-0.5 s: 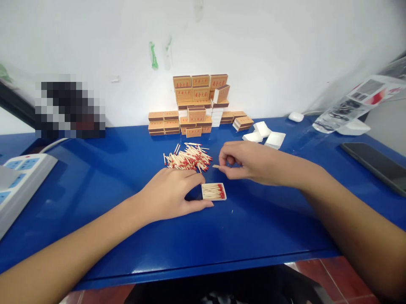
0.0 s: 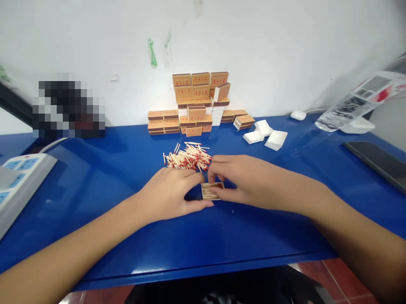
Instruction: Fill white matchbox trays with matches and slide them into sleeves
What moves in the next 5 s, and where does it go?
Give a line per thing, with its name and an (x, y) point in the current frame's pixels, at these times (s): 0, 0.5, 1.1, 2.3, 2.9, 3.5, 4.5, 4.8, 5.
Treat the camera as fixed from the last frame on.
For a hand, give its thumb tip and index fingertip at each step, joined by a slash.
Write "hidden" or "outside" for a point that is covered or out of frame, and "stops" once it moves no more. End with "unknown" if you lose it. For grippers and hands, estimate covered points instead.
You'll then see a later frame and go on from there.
small bunch of red-tipped matches: hidden hidden (202, 153) (211, 190) (213, 189) (212, 188) (209, 187) stops
left hand: (212, 202)/(200, 188) (212, 202)/(199, 188) (215, 212)/(202, 195) (210, 203)/(197, 190) (206, 195)/(203, 194) (208, 197)/(204, 199) (206, 193)/(207, 191) stops
right hand: (212, 191)/(217, 189) (215, 190)/(221, 192) (205, 154)/(209, 157) (214, 196)/(221, 192) (222, 189)/(226, 189) (222, 186)/(223, 187) (221, 180)/(218, 183) stops

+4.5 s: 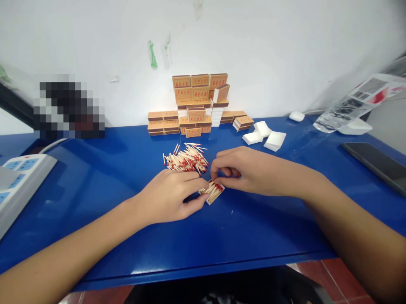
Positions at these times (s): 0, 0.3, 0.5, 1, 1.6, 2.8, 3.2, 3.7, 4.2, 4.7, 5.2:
red-tipped match: hidden hidden hidden hidden hidden (202, 148) (200, 147) (216, 153) (218, 193) hidden hidden
left hand: (206, 193)/(207, 192) (207, 194)/(207, 191) (207, 194)/(206, 192) (208, 197)/(207, 195) (209, 195)/(206, 195) (213, 208)/(203, 184) (209, 203)/(201, 190) (220, 228)/(200, 205) (215, 209)/(198, 204) (216, 207)/(201, 194) (215, 207)/(203, 188)
right hand: (221, 181)/(218, 184) (219, 180)/(217, 184) (222, 179)/(217, 184) (228, 186)/(220, 193) (223, 185)/(223, 191) (213, 147)/(214, 151) (206, 147)/(207, 146) (223, 158)/(228, 162) (223, 194)/(230, 197) (223, 191)/(230, 196) (217, 184)/(232, 189)

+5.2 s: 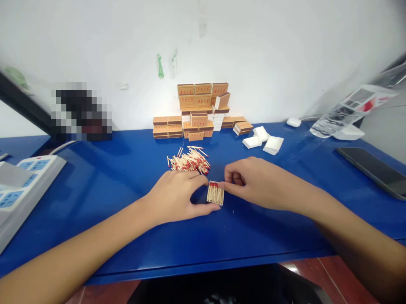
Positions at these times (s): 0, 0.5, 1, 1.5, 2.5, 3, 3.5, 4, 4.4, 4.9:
white matchbox tray: (216, 193) (215, 191) (214, 186) (211, 184) (215, 190) stops
red-tipped match: (197, 148) (199, 148) (210, 153) (211, 180) hidden hidden hidden hidden hidden hidden
left hand: (218, 206)/(206, 189) (216, 201)/(206, 186) (215, 199)/(205, 186) (210, 191)/(202, 182) (213, 198)/(206, 185) stops
right hand: (220, 185)/(233, 190) (209, 148)/(215, 151) (217, 156)/(219, 157) (218, 180)/(221, 183) (200, 146)/(199, 149) (198, 146)/(196, 147) (201, 146)/(200, 147) (205, 148)/(205, 151) (205, 149)/(206, 149) (204, 151)/(204, 153)

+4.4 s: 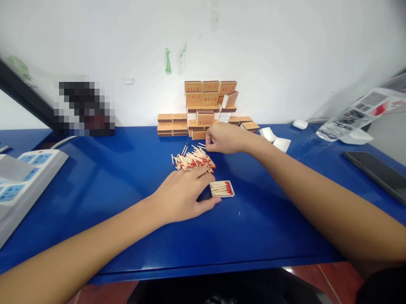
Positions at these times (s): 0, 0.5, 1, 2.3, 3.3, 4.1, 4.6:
red-tipped match: (204, 145) (203, 147) (214, 158) hidden hidden hidden hidden
small bunch of red-tipped matches: hidden hidden hidden (203, 154) (214, 161) (223, 162) (225, 163)
left hand: (217, 197)/(212, 183) (218, 197)/(213, 183) (216, 194)/(211, 179) (220, 203)/(211, 191) (220, 202)/(214, 188) stops
right hand: (211, 148)/(211, 149) (209, 150)/(210, 152) (221, 164)/(224, 163) (205, 154)/(213, 155) (217, 165)/(221, 165) (225, 166)/(228, 168) (225, 166)/(231, 166)

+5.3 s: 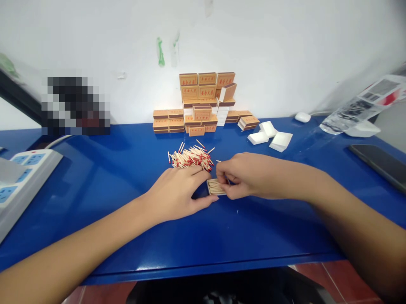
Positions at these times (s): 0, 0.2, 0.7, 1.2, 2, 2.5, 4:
left hand: (215, 197)/(205, 186) (216, 197)/(205, 185) (211, 186)/(204, 183) (207, 178)/(204, 182) (219, 197)/(214, 182) (216, 198)/(211, 184) (217, 198)/(205, 185)
right hand: (229, 192)/(232, 191) (220, 189)/(229, 188) (225, 185)/(230, 187) (231, 167)/(234, 170) (223, 174)/(228, 178) (226, 178)/(231, 180) (229, 184)/(233, 188)

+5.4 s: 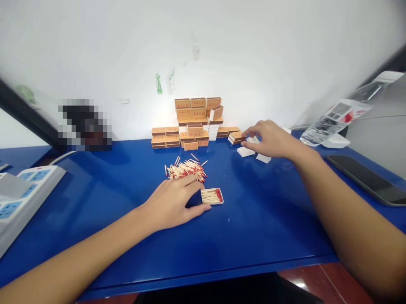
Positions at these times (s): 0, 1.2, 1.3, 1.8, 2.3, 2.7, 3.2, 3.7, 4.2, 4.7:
white matchbox tray: (212, 197) (212, 197) (211, 194) (216, 182) (219, 160) (220, 155) (220, 157) (217, 155) (215, 152) (214, 150)
orange matchbox sleeve: (238, 135) (201, 167) (198, 165) (203, 172) (197, 156) (197, 156) (200, 159) (199, 157) (197, 155) (197, 154)
left hand: (208, 204)/(203, 191) (200, 174)/(205, 164) (201, 171)/(204, 165) (196, 161)/(202, 167) (191, 158)/(188, 148) (191, 161)/(190, 149) (194, 164)/(192, 150) (193, 163)/(189, 148) (193, 162)/(188, 146) (188, 156)/(188, 146)
right hand: (239, 143)/(241, 139) (219, 202)/(218, 181) (220, 207)/(219, 187) (223, 188)/(218, 178) (225, 165)/(223, 158) (228, 161)/(222, 153) (226, 163)/(220, 154) (221, 159)/(216, 150) (217, 157)/(216, 150) (216, 157)/(215, 147)

